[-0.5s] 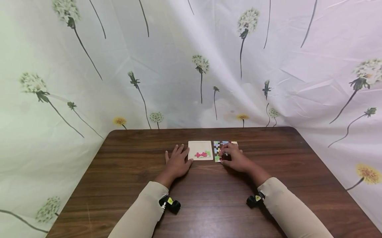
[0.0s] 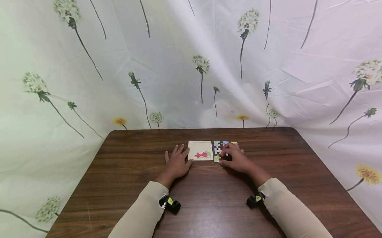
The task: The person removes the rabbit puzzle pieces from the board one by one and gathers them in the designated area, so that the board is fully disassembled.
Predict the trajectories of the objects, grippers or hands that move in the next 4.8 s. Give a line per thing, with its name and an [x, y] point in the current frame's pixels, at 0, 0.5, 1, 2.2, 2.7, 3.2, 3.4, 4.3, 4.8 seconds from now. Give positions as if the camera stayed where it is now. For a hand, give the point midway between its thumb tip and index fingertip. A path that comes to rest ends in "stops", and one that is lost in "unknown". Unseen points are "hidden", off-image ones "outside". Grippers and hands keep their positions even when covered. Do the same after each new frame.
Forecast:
right hand: [212, 160] [213, 160] [213, 160] [199, 153] [194, 154] stops

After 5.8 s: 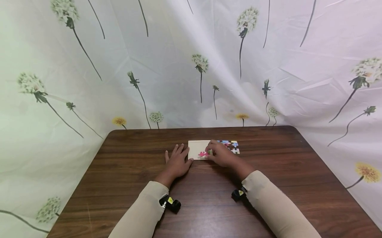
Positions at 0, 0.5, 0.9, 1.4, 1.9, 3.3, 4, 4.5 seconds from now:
pink puzzle piece: [203, 155] [212, 155] [218, 156] [224, 156] [227, 158] [226, 159] hidden hidden
right hand: [198, 155] [207, 155] [213, 156] [219, 156] [221, 158] [220, 158] [211, 155] [204, 154]

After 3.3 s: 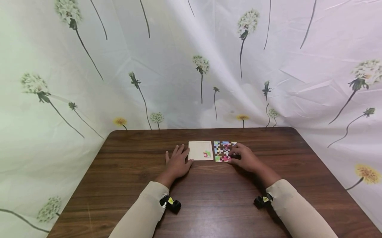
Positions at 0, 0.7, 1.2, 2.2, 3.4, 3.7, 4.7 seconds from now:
green and red corner puzzle piece: [207, 155] [207, 155] [207, 155] [207, 154] [207, 153] [211, 154] [232, 155]
right hand: [221, 159] [212, 156] [205, 155] [200, 154] [201, 153] [205, 153] [222, 154]

